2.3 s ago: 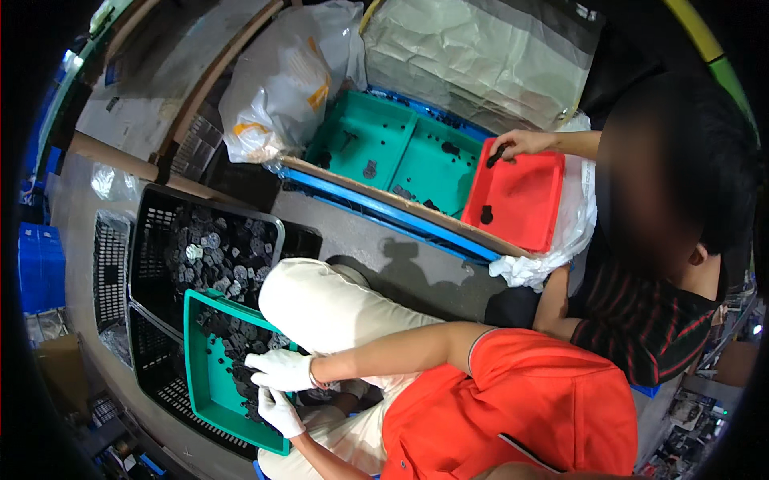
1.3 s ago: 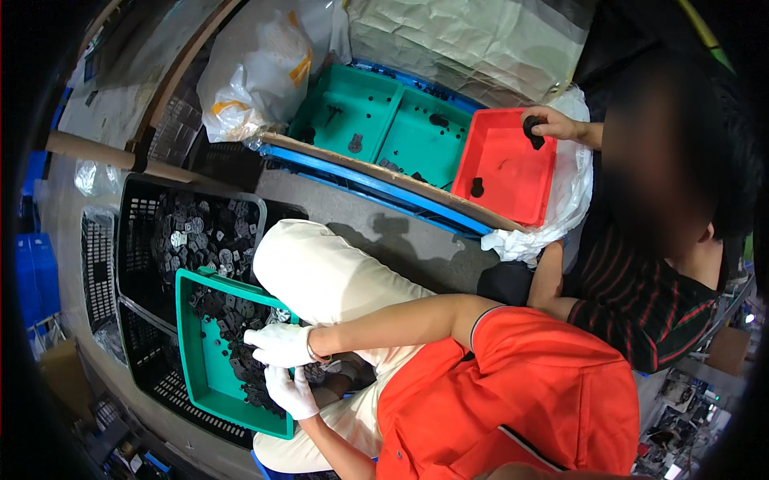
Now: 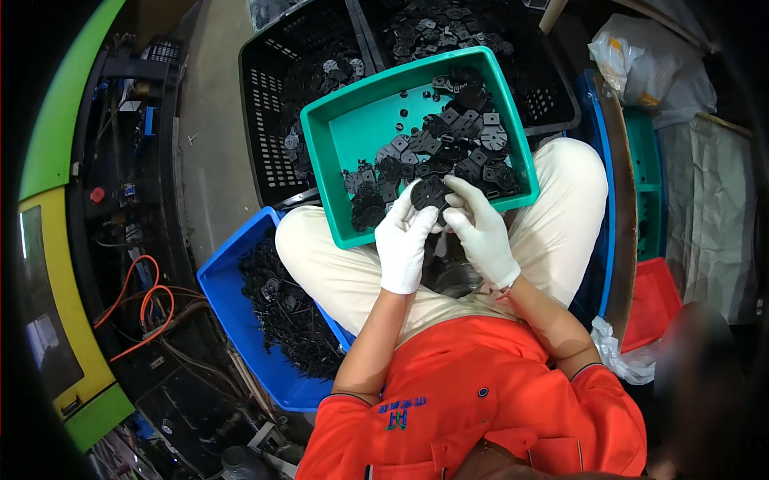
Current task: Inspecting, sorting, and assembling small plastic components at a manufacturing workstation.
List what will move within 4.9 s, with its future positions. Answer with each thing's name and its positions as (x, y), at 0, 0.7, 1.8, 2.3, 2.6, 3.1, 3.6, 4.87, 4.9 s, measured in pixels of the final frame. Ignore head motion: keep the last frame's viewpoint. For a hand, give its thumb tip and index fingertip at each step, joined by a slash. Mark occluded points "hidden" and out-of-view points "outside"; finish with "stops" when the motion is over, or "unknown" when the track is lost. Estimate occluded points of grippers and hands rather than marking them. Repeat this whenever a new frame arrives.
black plastic disc with tab: (429, 194) (440, 117) hidden hidden hidden hidden hidden hidden hidden
black plastic disc with tab: hidden hidden (443, 154) (388, 156) (274, 133) hidden hidden hidden hidden
black plastic disc with tab: hidden hidden hidden hidden hidden (423, 134) (270, 291) hidden hidden
left hand: (431, 207)/(422, 182) (412, 178)/(411, 163) (431, 172)/(419, 149) (379, 164)/(374, 156) (267, 138)/(260, 136) (406, 151)/(400, 134) (277, 313)/(274, 299) (371, 170)/(369, 155) (370, 170)/(369, 155)
right hand: (447, 213)/(446, 185) (456, 133)/(454, 134) (452, 175)/(446, 163) (454, 172)/(449, 162) (442, 119)/(435, 112) (425, 129)/(422, 134) (447, 151)/(445, 141) (384, 189)/(386, 183) (383, 189)/(386, 182)

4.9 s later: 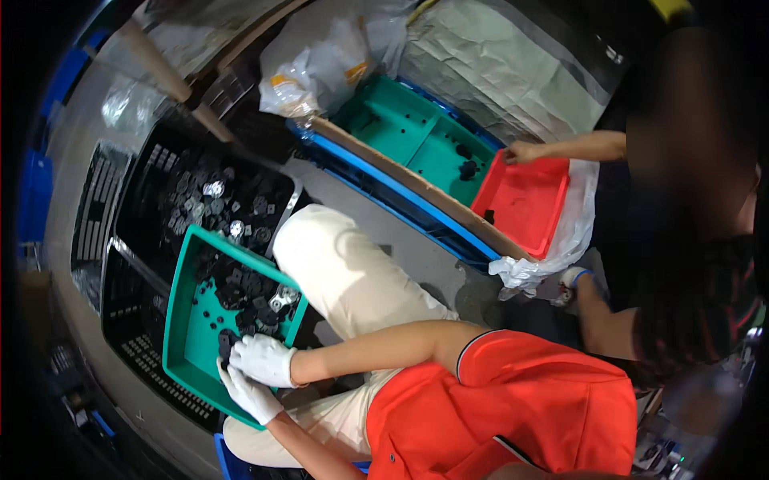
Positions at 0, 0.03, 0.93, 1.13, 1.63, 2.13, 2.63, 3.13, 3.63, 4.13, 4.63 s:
black plastic disc with tab: (227, 344) (227, 344) (228, 348) (226, 347) (226, 347) (228, 346) (233, 358) (230, 371) (206, 396) hidden hidden
black plastic disc with tab: hidden hidden hidden hidden hidden hidden hidden hidden hidden (237, 338) (217, 348)
left hand: (228, 366)/(222, 354) (228, 367)/(222, 354) (224, 379)/(225, 369) (224, 383)/(224, 372) (221, 385)/(224, 375) (217, 380)/(226, 364) (247, 370)/(231, 362) (242, 384)/(230, 375) (220, 405)/(214, 399) (210, 376)/(200, 367) (227, 364)/(213, 353)
right hand: (247, 368)/(246, 363) (247, 369)/(244, 362) (236, 368)/(237, 363) (231, 366)/(240, 364) (230, 369)/(238, 366) (235, 372)/(236, 366) (239, 354)/(231, 352) (240, 370)/(235, 368) (247, 330)/(245, 331) (242, 332)/(225, 325) (229, 347)/(228, 342)

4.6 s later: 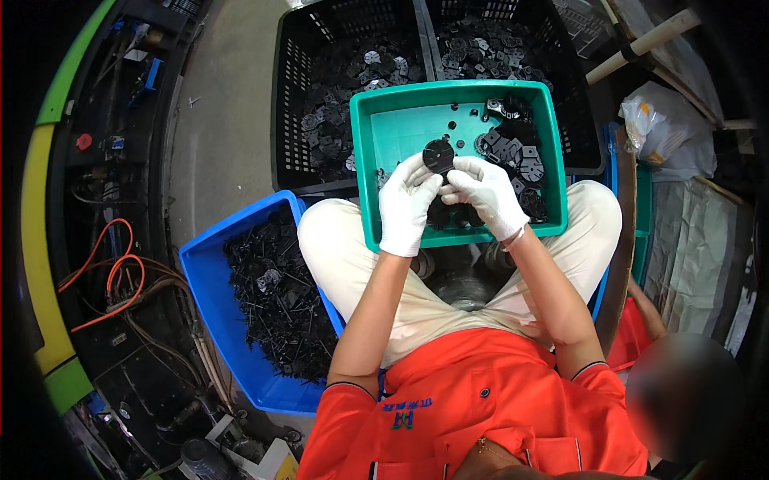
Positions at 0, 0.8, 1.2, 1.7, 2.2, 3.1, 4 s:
black plastic disc with tab: (439, 156) (299, 120) hidden hidden hidden hidden hidden
black plastic disc with tab: hidden hidden hidden (490, 197) (525, 203) hidden hidden
left hand: (437, 177)/(427, 152) (304, 125)/(303, 124) (301, 116)/(291, 117) (492, 206)/(482, 176) (513, 210)/(505, 188) (487, 167)/(482, 134) (478, 167)/(467, 147)
right hand: (453, 170)/(444, 164) (432, 195)/(438, 183) (438, 192)/(441, 186) (496, 215)/(487, 202) (537, 220)/(527, 210) (568, 164)/(555, 148) (483, 180)/(479, 169)

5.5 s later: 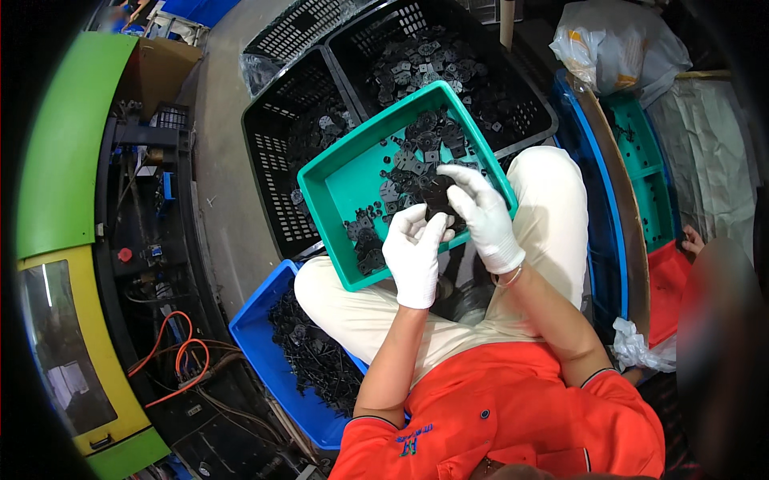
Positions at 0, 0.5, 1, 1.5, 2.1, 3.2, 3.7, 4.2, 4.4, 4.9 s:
black plastic disc with tab: (440, 194) (497, 201) (637, 212) (651, 223) (669, 235) (667, 250) (670, 250) (667, 253) (664, 245) (619, 186)
left hand: (440, 217)/(427, 206) (496, 227)/(483, 217) (631, 231)/(623, 220) (644, 241)/(636, 230) (661, 250)/(655, 241) (662, 264)/(659, 249) (665, 268)/(663, 226) (660, 266)/(665, 237) (657, 261)/(658, 226) (614, 215)/(610, 193)
right hand: (451, 189)/(439, 179) (505, 191)/(494, 179) (642, 204)/(636, 199) (656, 213)/(652, 214) (664, 220)/(649, 205) (671, 226)/(651, 208) (669, 225)/(652, 208) (664, 216)/(650, 201) (650, 202)/(636, 188) (618, 195)/(604, 181)

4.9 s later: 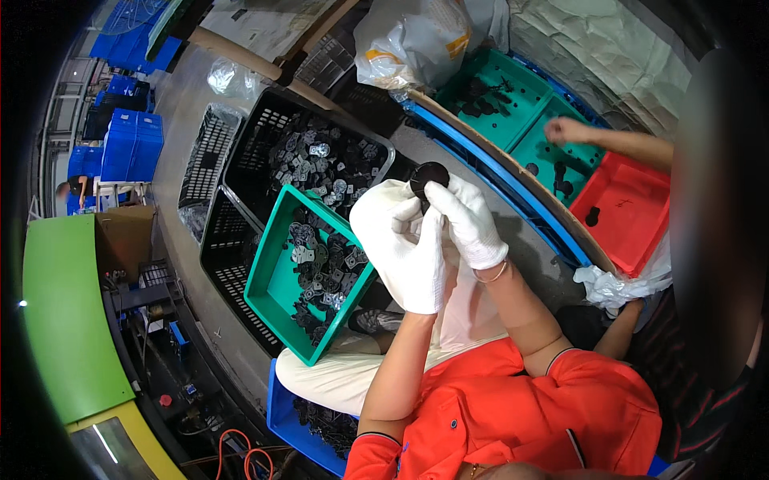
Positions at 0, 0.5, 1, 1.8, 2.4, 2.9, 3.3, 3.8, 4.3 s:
black plastic disc with tab: (429, 181) (415, 195) (414, 198) (410, 210) (404, 211) (356, 234) (277, 327) hidden hidden
black plastic disc with tab: hidden hidden hidden hidden hidden hidden hidden (317, 249) (307, 261)
left hand: (437, 212)/(414, 199) (396, 205)/(391, 192) (393, 203)/(393, 198) (383, 208)/(393, 207) (381, 223)/(380, 192) (352, 245)/(355, 221) (270, 324)/(269, 317) (293, 265)/(290, 258) (296, 268)/(295, 257)
right hand: (434, 189)/(417, 187) (415, 200)/(404, 192) (418, 204)/(415, 199) (413, 212)/(387, 206) (404, 230)/(380, 210) (375, 249)/(365, 244) (355, 282)/(356, 288) (327, 253)/(327, 239) (309, 263)/(313, 256)

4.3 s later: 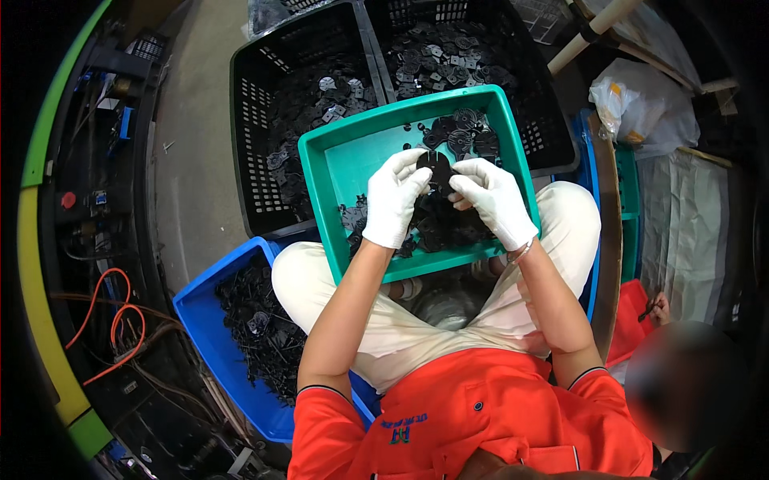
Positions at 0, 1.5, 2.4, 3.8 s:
left hand: (429, 168)/(425, 153) (451, 182)/(442, 157) (420, 153)/(416, 129) (470, 142)/(462, 131)
right hand: (454, 179)/(451, 173) (462, 164)/(449, 162) (501, 120)/(486, 118) (484, 131)/(472, 128)

